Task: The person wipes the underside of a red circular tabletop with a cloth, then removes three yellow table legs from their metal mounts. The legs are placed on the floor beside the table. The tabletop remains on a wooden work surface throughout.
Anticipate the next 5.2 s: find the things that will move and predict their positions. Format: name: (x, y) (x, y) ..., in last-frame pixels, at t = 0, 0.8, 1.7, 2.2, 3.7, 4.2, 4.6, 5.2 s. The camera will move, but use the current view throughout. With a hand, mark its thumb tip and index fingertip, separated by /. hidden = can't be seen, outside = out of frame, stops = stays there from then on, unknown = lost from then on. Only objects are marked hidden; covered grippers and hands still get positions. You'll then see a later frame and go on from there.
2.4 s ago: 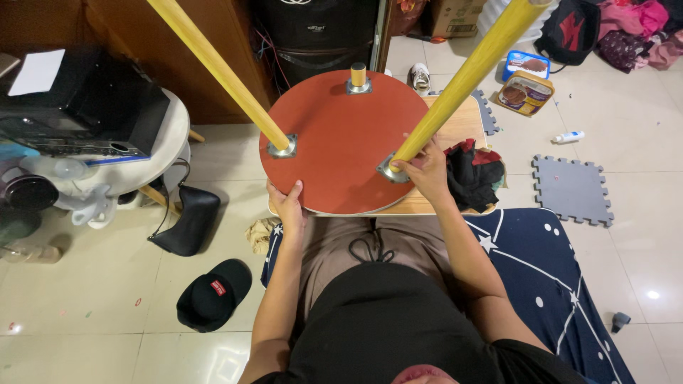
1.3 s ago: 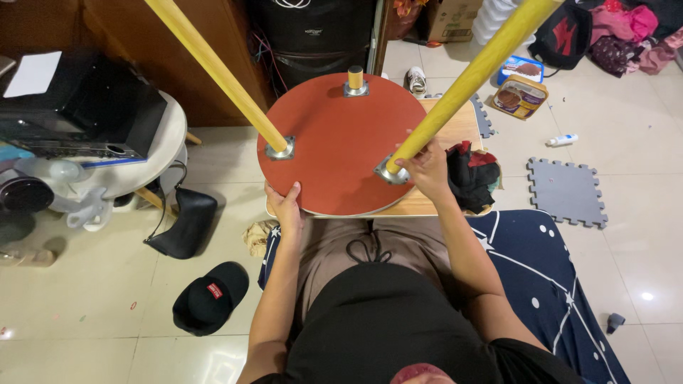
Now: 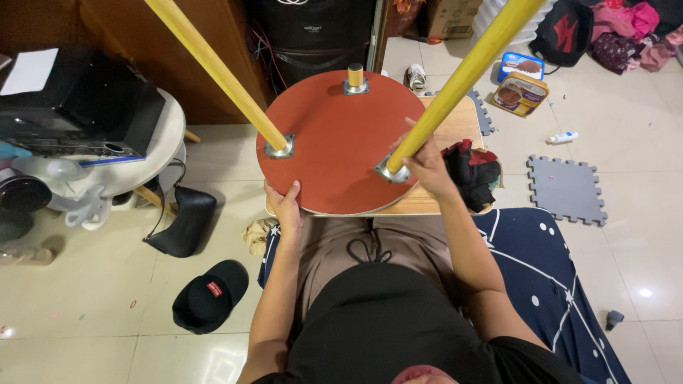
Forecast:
long yellow table leg: (463, 80) (479, 82) (476, 82) (474, 81) (486, 100) (458, 133) (450, 138) (449, 138)
left hand: (298, 182)/(273, 169) (297, 182)/(271, 170) (298, 182)/(273, 170) (297, 182)/(272, 170) (297, 182)/(273, 170) (297, 182)/(273, 170) (298, 183)/(274, 171) (317, 192)/(276, 181)
right hand: (401, 161)/(407, 120) (407, 157)/(415, 125) (410, 156)/(421, 121) (401, 152)/(419, 122) (457, 141)/(505, 103) (448, 169)/(463, 131) (437, 169)/(450, 137) (433, 168)/(446, 140)

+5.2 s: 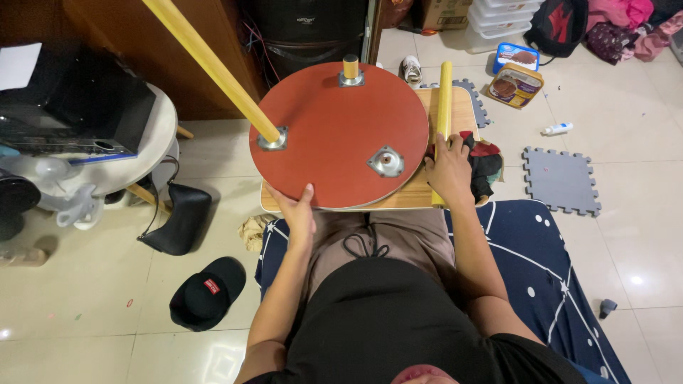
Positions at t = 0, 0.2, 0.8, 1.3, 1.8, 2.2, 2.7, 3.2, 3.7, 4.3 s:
short yellow table leg: (350, 67) (355, 70) (387, 85) (394, 90) (394, 90) (394, 90) (408, 110) (412, 133) stops
long yellow table leg: (213, 67) (214, 64) (248, 59) (259, 55) (259, 55) (259, 55) (287, 49) (312, 45) stops
left hand: (311, 187)/(270, 177) (299, 185)/(261, 169) (280, 175)/(263, 148) (276, 165)/(259, 142) (306, 195)/(272, 183) (322, 199)/(276, 191) (296, 193)/(264, 168) (277, 178)/(258, 145) (278, 175)/(248, 152) (370, 223)/(352, 175)
right hand: (427, 162)/(440, 134) (428, 161)/(440, 134) (436, 159)/(440, 133) (425, 153)/(436, 134) (425, 154)/(432, 135) (424, 154)/(434, 135) (424, 152)/(437, 132) (421, 155)/(437, 131) (419, 155)/(434, 129) (397, 132)/(417, 124)

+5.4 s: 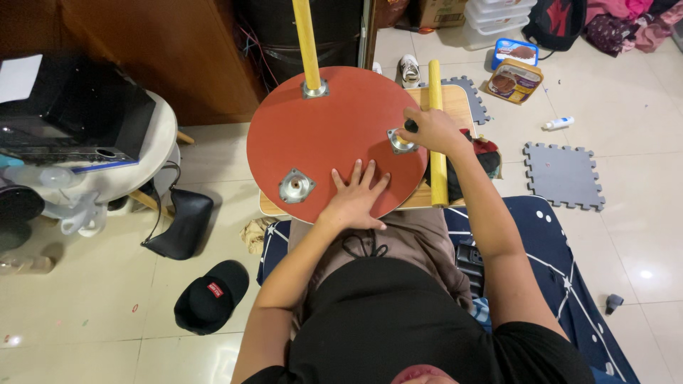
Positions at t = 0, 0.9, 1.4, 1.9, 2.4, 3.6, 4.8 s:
left hand: (379, 229)/(384, 176) (397, 145)/(402, 123) (400, 143)/(403, 120) (405, 147)/(400, 123) (406, 142)/(406, 124) (407, 146)/(403, 123) (407, 146)/(404, 116)
right hand: (398, 135)/(411, 121) (397, 129)/(416, 118) (422, 134)/(404, 131) (405, 130)/(418, 122) (406, 127)/(403, 126) (400, 128)/(417, 123) (420, 130)/(404, 129)

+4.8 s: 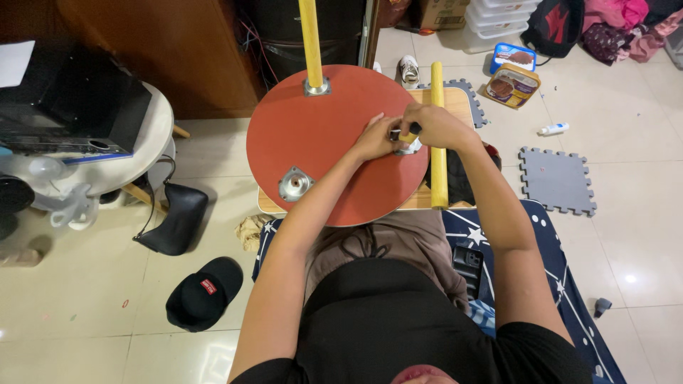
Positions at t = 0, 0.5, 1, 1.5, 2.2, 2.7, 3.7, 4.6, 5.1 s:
short yellow table leg: (411, 133) (409, 131) (408, 129) (408, 132) (415, 127) (457, 97) (435, 93) (459, 106) (459, 106)
left hand: (408, 149)/(406, 119) (407, 148)/(406, 123) (407, 148)/(408, 121) (408, 149)/(409, 123) (408, 143)/(407, 120) (406, 143)/(407, 125) (401, 161)/(399, 129) (310, 197)/(298, 172) (281, 195)/(249, 174)
right hand: (422, 134)/(406, 132) (407, 131)/(419, 125) (404, 132)/(404, 122) (415, 136)/(402, 131) (415, 140)/(411, 120) (448, 103)/(455, 92) (422, 99)/(432, 81) (319, 99)/(311, 71) (306, 66)/(298, 39)

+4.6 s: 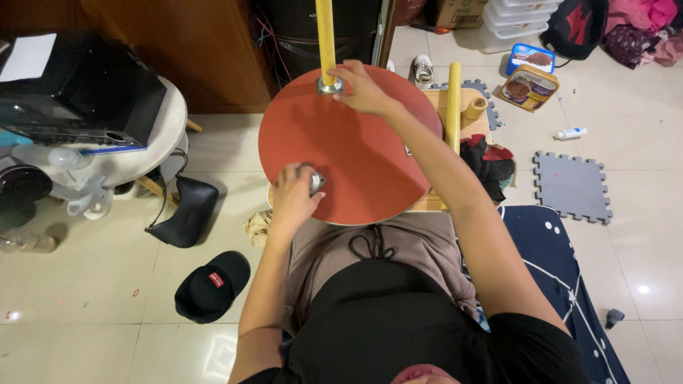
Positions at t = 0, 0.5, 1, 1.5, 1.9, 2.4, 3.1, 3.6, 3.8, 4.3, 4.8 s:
red round tabletop: (350, 144) (352, 145) (350, 144) (341, 140) (344, 138) (344, 138) (338, 132) (345, 136) (345, 136) (342, 141) (342, 142)
long yellow table leg: (327, 42) (328, 44) (331, 44) (353, 42) (374, 44) (378, 42) (404, 44) (420, 50) (423, 49) (447, 55) (481, 63)
left hand: (322, 197)/(311, 171) (293, 193)/(262, 171) (275, 181)/(274, 182) (257, 151)/(256, 155) (256, 124)/(256, 128) (277, 186)/(264, 171) (253, 149)/(248, 141) (261, 156)/(259, 153) (265, 154)/(266, 153) (253, 150)/(254, 141) (257, 124)/(261, 120)
right hand: (334, 99)/(327, 71) (321, 66)/(314, 39) (321, 65)/(316, 34) (344, 61)/(340, 28) (368, 64)/(361, 30) (369, 67)/(364, 29) (392, 69)/(385, 43) (408, 82)/(397, 60) (410, 79)/(403, 54) (426, 76)/(417, 58) (431, 117)/(419, 97)

